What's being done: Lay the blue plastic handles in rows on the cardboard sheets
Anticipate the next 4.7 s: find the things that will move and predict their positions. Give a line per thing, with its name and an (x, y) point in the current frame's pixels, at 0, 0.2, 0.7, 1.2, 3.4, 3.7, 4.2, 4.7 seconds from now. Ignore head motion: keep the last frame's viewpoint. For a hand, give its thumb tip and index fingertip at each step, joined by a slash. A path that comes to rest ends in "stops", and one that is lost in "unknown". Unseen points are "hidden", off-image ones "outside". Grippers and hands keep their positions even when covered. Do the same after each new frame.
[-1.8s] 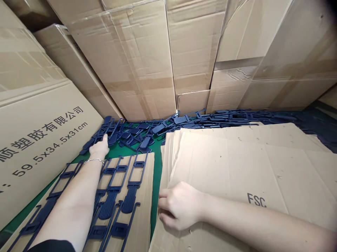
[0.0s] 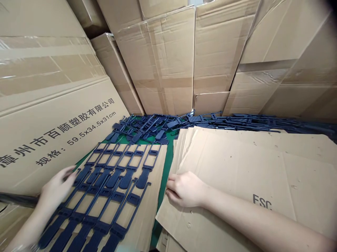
bunch of blue plastic handles: hidden hidden (149, 123) (145, 123) (288, 152) (274, 156) stops
left hand: (74, 173)/(75, 165) (132, 141)/(130, 131) (136, 134)/(143, 122) (132, 126)/(142, 118) (264, 157)/(281, 137) (151, 122)/(149, 114) (127, 135)/(117, 129) (122, 134)/(119, 129)
right hand: (170, 192)/(175, 192) (169, 191)/(174, 191) (168, 191)/(174, 190) (169, 190)/(175, 190) (169, 188)/(170, 186) (170, 190)/(175, 191) stops

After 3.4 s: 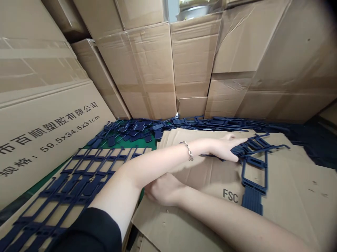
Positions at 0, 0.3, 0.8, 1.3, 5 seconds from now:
bunch of blue plastic handles: (253, 150) (244, 155) stops
bunch of blue plastic handles: hidden (100, 136) (104, 132) (107, 130) (206, 147)
left hand: (230, 156)/(243, 137) (134, 127)/(132, 119) (111, 140)/(101, 134) (106, 139)/(103, 134) unknown

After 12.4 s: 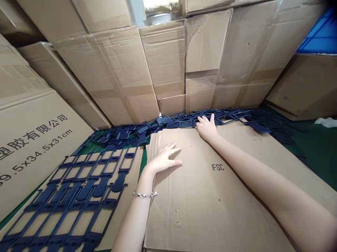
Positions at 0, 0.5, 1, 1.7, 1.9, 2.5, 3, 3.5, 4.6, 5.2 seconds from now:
blue plastic handle: (206, 120) (174, 158) (175, 160) (165, 157) (167, 158) stops
blue plastic handle: hidden hidden hidden (215, 122) (214, 125) (213, 126) (197, 155) (190, 159) (183, 162) (183, 162)
blue plastic handle: (250, 124) (250, 124) (250, 124) (250, 124) (250, 124) (250, 124) (250, 124) (250, 124) hidden (207, 152)
left hand: (182, 162)/(180, 149) (157, 141)/(157, 137) (180, 166)/(179, 153) (169, 155)/(164, 148) (171, 156)/(165, 144) (171, 156)/(166, 144) unknown
right hand: (198, 125)/(197, 125) (188, 133)/(185, 134) (201, 124)/(202, 117) (205, 125)/(209, 122) (205, 128)/(206, 124) (204, 127)/(208, 129) (178, 174)/(182, 174) (191, 154)/(186, 147) unknown

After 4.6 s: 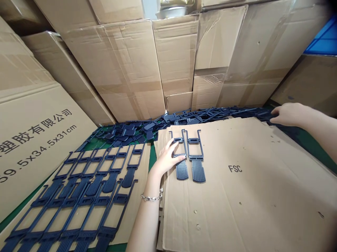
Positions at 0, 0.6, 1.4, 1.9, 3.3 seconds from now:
blue plastic handle: hidden (218, 147) (218, 156) stops
small bunch of blue plastic handles: hidden hidden (198, 116) (198, 115) (198, 159)
left hand: (185, 156)/(178, 142) (184, 155)/(175, 138) (183, 156)/(175, 140) (183, 156)/(176, 141) (189, 135)/(192, 137)

